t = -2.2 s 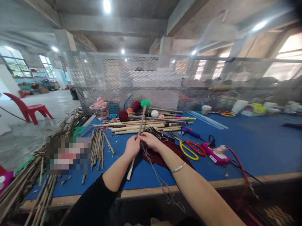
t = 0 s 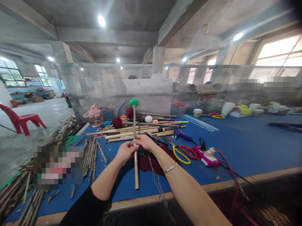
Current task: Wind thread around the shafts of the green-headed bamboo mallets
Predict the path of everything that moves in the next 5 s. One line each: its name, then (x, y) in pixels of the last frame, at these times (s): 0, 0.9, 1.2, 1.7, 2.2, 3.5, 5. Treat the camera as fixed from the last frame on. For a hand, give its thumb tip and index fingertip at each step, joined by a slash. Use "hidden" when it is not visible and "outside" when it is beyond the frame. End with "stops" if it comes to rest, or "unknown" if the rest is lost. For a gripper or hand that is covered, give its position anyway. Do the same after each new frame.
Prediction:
green-headed bamboo mallet: (135, 139) (137, 140) (137, 142) (138, 144) (137, 144) (134, 147) (135, 145)
left hand: (140, 146)/(136, 147) (142, 148)/(139, 149) (141, 145)/(141, 147) (141, 146)/(141, 149) (141, 147)/(140, 149) (141, 156)/(137, 157) (139, 154)/(135, 154)
right hand: (133, 141)/(134, 144) (134, 140)/(137, 144) (136, 140)/(137, 143) (136, 141)/(138, 144) (136, 142)/(138, 144) (131, 147)/(135, 149) (132, 144)/(136, 144)

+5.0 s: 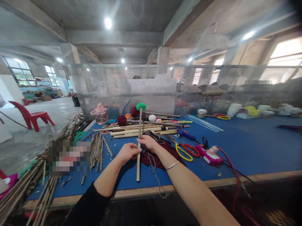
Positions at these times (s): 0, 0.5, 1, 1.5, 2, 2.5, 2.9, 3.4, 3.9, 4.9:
green-headed bamboo mallet: (139, 141) (139, 140) (139, 139) (138, 139) (139, 136) (140, 133) (139, 136) (142, 134) (140, 139) (141, 140)
gray thread: (154, 169) (153, 168) (153, 167) (153, 166) (151, 164) (152, 162) (150, 161) (150, 161) stops
left hand: (143, 149)/(139, 150) (143, 149)/(139, 149) (144, 147)/(139, 149) (142, 145)/(139, 146) (140, 142)/(137, 144) (142, 142)/(137, 144) (140, 140)/(138, 144) (142, 141)/(141, 144) (142, 143)/(140, 145) (144, 148)/(142, 148)

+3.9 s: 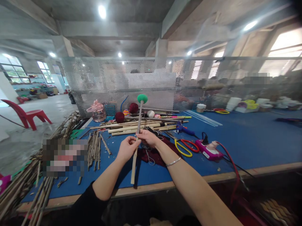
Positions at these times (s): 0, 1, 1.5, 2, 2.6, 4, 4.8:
left hand: (140, 140)/(138, 142) (142, 145)/(140, 145) (142, 144)/(139, 145) (141, 144)/(137, 145) (142, 145)/(139, 145) (134, 130)/(135, 129) (134, 141)/(133, 144)
right hand: (136, 135)/(138, 136) (136, 138)/(138, 138) (136, 138)/(138, 137) (136, 138)/(138, 138) (137, 136)/(139, 137) (131, 139)/(133, 143) (134, 138)/(131, 139)

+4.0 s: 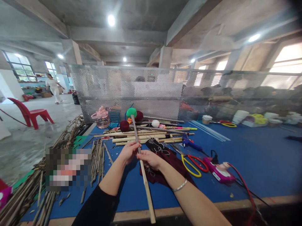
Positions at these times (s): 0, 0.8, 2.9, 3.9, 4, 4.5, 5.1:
green-headed bamboo mallet: (140, 152) (140, 155) (122, 152) (125, 152) (125, 152) (125, 154) (126, 158)
gray thread: hidden hidden (159, 191) (138, 181) (139, 181) (141, 184) (146, 191)
small gray yarn ball: hidden hidden hidden hidden hidden (136, 127) (149, 152)
left hand: (141, 144)/(141, 142) (142, 158)/(141, 160) (126, 153)/(126, 155) (125, 155)/(128, 160) stops
right hand: (138, 155)/(139, 158) (142, 154)/(138, 154) (221, 197)/(214, 175) (139, 120)/(139, 122) (141, 118)/(140, 119) (142, 102)/(144, 104) (153, 112)/(155, 113)

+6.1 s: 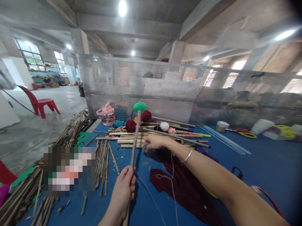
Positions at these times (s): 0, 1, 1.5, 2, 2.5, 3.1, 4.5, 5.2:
green-headed bamboo mallet: (133, 159) (150, 140) (154, 139) (153, 154) (152, 157) (153, 148) (152, 153) (152, 149)
gray thread: (150, 195) (176, 209) (177, 213) (174, 206) (173, 210) (170, 195) (171, 199) (169, 197)
left hand: (133, 166)/(136, 169) (152, 145)/(150, 146) (156, 153)/(153, 154) (154, 157)/(155, 164) (158, 160)/(155, 164) (157, 159)/(151, 156) (157, 161)/(157, 161) (156, 161)/(154, 160)
right hand: (148, 148)/(149, 145) (152, 149)/(152, 149) (156, 150)/(154, 152) (155, 154)/(150, 155) (153, 155)/(149, 158) (151, 146)/(153, 150) (152, 150)/(149, 153) (150, 147)/(152, 151)

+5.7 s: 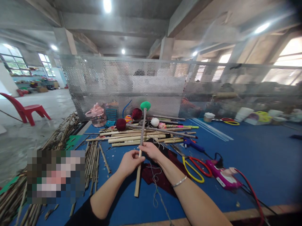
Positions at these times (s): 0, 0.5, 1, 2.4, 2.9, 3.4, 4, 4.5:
gray thread: (156, 188) (156, 190) (155, 189) (157, 183) (156, 181) (154, 174) stops
left hand: (145, 158)/(143, 156) (145, 156)/(145, 157) (145, 157)/(146, 157) (144, 160)/(143, 157) (144, 157)/(143, 156) (145, 151)/(144, 152) (144, 153)/(143, 149) (143, 153)/(144, 153)
right hand: (138, 147)/(141, 150) (139, 147)/(141, 149) (140, 147)/(140, 149) (138, 150)/(140, 151) (138, 147)/(140, 150) (138, 141)/(139, 145) stops

